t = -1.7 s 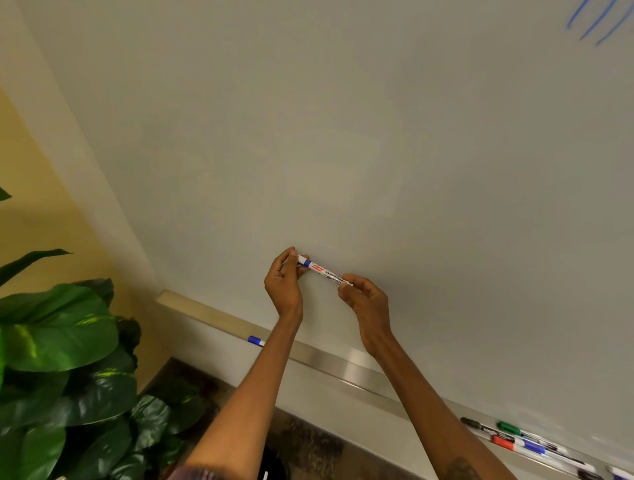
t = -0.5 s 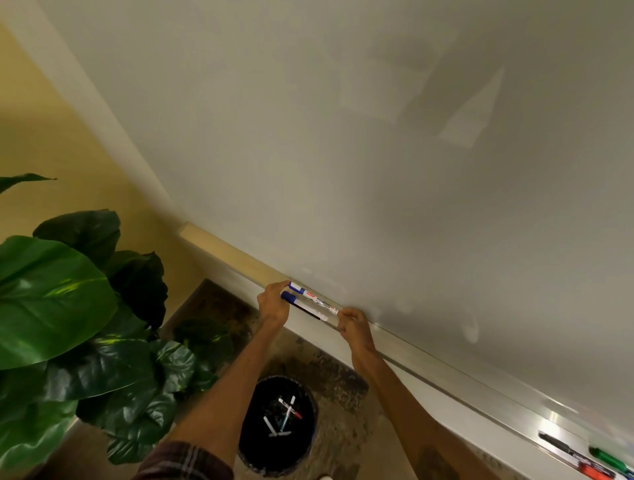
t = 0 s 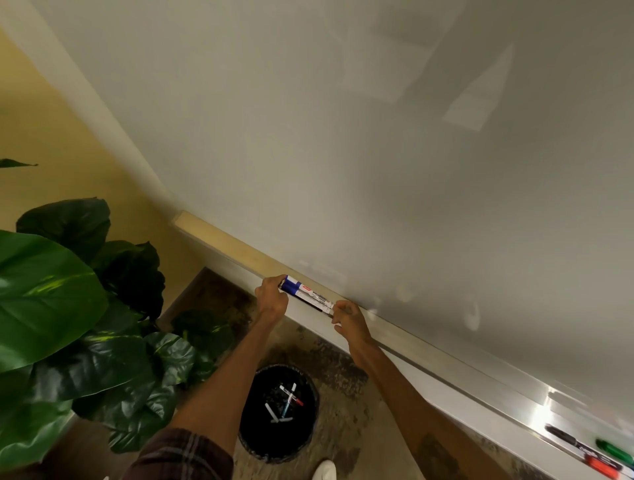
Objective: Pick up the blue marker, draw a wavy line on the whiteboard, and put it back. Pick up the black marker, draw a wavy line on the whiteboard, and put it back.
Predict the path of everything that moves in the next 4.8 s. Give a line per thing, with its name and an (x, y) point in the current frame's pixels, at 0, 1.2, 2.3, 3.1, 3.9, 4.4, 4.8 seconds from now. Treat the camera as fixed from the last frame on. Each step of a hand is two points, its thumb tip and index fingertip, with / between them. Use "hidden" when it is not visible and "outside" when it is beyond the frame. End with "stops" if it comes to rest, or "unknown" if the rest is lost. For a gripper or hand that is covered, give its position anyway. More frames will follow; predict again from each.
black marker: (579, 445) (579, 445) (558, 432) (574, 421) (628, 393) outside hidden
black marker cap: (559, 433) (559, 433) (532, 421) (551, 401) (622, 376) outside hidden
left hand: (280, 297)/(280, 279) (500, 408)/(499, 389) (567, 461)/(549, 427) (592, 424)/(592, 417) outside outside unknown
right hand: (337, 316)/(333, 311) (585, 456)/(582, 430) outside outside outside outside unknown

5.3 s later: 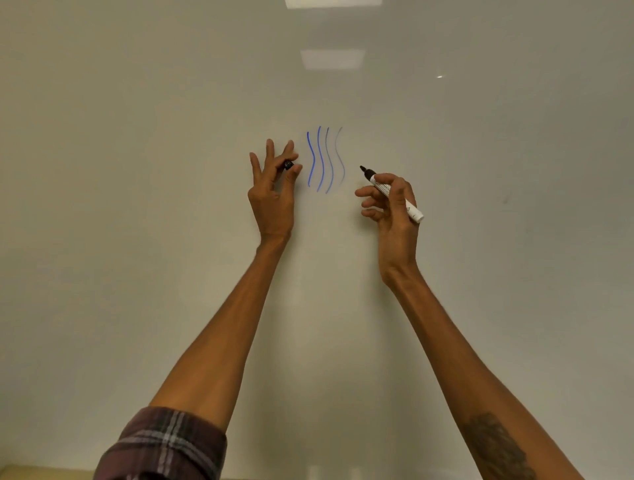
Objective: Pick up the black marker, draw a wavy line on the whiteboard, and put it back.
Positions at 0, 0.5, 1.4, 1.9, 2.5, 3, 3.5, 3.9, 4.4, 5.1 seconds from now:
black marker: (392, 195) (378, 173) (379, 159) (368, 236) (314, 270) (293, 286) (257, 316) (207, 373) (176, 434) (166, 470)
black marker cap: (286, 164) (293, 171) (292, 172) (288, 178) (272, 250) (265, 274) (232, 303) (186, 364) (155, 429) (146, 469)
left hand: (296, 168)/(295, 160) (296, 173)/(293, 161) (294, 173)/(292, 159) (288, 182)/(288, 176) (261, 247)/(262, 241) (251, 271)/(258, 266) (214, 301)/(222, 294) (170, 362)/(173, 358) (141, 427)/(149, 423) outside/(133, 468)
right hand: (396, 184)/(375, 182) (368, 166)/(367, 151) (374, 154)/(375, 138) (357, 234)/(355, 222) (313, 268)/(303, 262) (289, 286)/(284, 280) (254, 320)/(249, 314) (219, 385)/(218, 380) (197, 445)/(194, 437) (189, 471)/(186, 472)

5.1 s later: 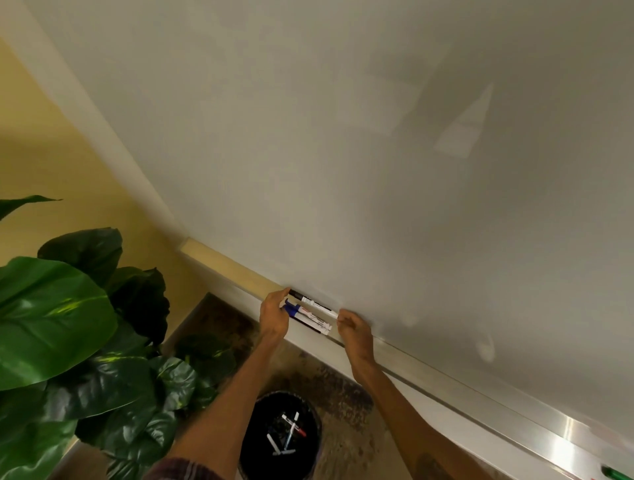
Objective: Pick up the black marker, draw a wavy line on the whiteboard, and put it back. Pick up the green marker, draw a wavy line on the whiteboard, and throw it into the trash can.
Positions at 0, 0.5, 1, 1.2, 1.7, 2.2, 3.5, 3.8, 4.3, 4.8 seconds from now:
green marker: (620, 475) (620, 475) (620, 475) (620, 475) (620, 475) (620, 475) (632, 479) outside (615, 467) outside
green marker cap: (615, 473) (615, 473) (615, 473) (615, 473) (615, 473) (615, 473) (616, 472) (619, 465) (608, 457) outside
left hand: (281, 309)/(286, 291) (282, 310)/(284, 296) (285, 312)/(284, 298) (289, 312)/(286, 296) (355, 339)/(358, 321) (457, 406)/(458, 386) outside (622, 470)/(625, 467) (629, 466)/(628, 459) outside
right hand: (339, 320)/(334, 316) (335, 328)/(334, 315) (340, 334)/(340, 321) (350, 338)/(347, 328) (405, 364)/(401, 346) (521, 432)/(513, 405) outside outside outside outside

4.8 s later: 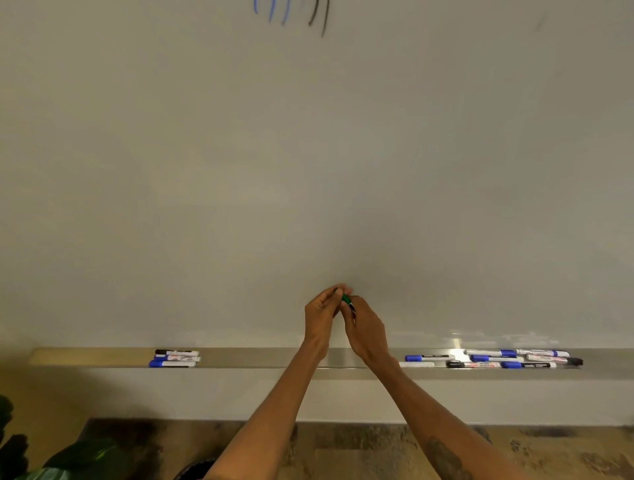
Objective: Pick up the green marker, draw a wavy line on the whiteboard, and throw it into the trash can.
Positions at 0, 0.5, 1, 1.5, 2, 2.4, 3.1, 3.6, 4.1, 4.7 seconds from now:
green marker: (352, 308) (343, 266) (345, 139) (369, 47) outside outside outside (364, 75) (287, 139) (242, 180)
green marker cap: (346, 299) (312, 240) (263, 121) outside outside outside outside outside (208, 103) (203, 169)
left hand: (338, 293)/(343, 287) (306, 237)/(313, 234) (274, 118)/(267, 108) outside outside outside outside outside (201, 101)/(197, 90) (195, 167)/(203, 157)
right hand: (343, 302)/(342, 299) (336, 261)/(332, 261) (344, 138)/(336, 124) (356, 45)/(360, 10) outside outside outside (350, 78)/(349, 63) (288, 138)/(276, 129) (244, 180)/(239, 171)

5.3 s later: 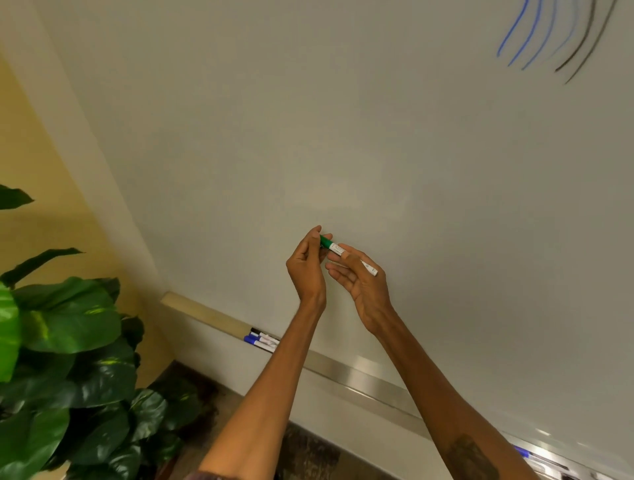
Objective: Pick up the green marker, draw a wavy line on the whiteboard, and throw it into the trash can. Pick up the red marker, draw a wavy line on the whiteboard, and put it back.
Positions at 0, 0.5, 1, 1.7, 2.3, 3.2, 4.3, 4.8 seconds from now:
green marker: (348, 255) (285, 323) (253, 397) outside hidden hidden hidden hidden
green marker cap: (325, 241) (268, 311) (235, 395) outside hidden hidden hidden hidden
red marker: (499, 452) (499, 452) (499, 452) (499, 452) (499, 452) (499, 452) (502, 440) (467, 397)
red marker cap: (483, 444) (483, 444) (483, 444) (483, 444) (483, 444) (483, 444) (479, 428) (457, 384)
left hand: (315, 238)/(321, 230) (260, 313)/(266, 307) (229, 387)/(235, 387) (217, 407)/(221, 405) (306, 387)/(309, 382) (463, 435)/(459, 427) (477, 428)/(472, 421) (456, 375)/(458, 376)
right hand: (344, 255)/(338, 248) (290, 329)/(286, 326) (261, 403)/(259, 398) (245, 413)/(248, 413) (325, 393)/(322, 392) (535, 465)/(535, 452) (536, 456)/(531, 450) (467, 394)/(461, 391)

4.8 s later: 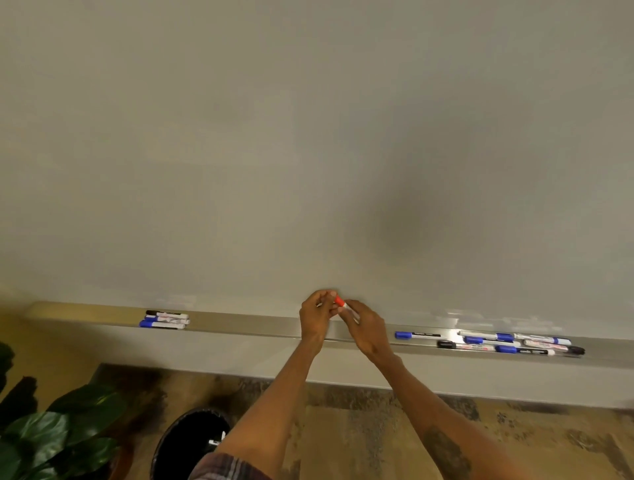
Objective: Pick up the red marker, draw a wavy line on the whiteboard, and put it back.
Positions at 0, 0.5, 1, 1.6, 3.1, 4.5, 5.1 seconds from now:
red marker: (348, 309) (333, 286) (316, 258) (304, 247) (295, 238) (280, 211) (281, 208)
red marker cap: (339, 301) (327, 277) (309, 250) (296, 240) (271, 212) (253, 215) (250, 211)
left hand: (333, 294)/(336, 294) (319, 271)/(328, 270) (301, 247)/(313, 248) (284, 234)/(299, 234) (256, 202)/(271, 203) (257, 198)/(269, 198) (259, 193)/(270, 194)
right hand: (344, 307)/(342, 306) (323, 280)/(323, 274) (305, 256)/(312, 246) (293, 246)/(300, 240) (277, 228)/(279, 236) (266, 211)/(272, 204) (265, 216)/(277, 203)

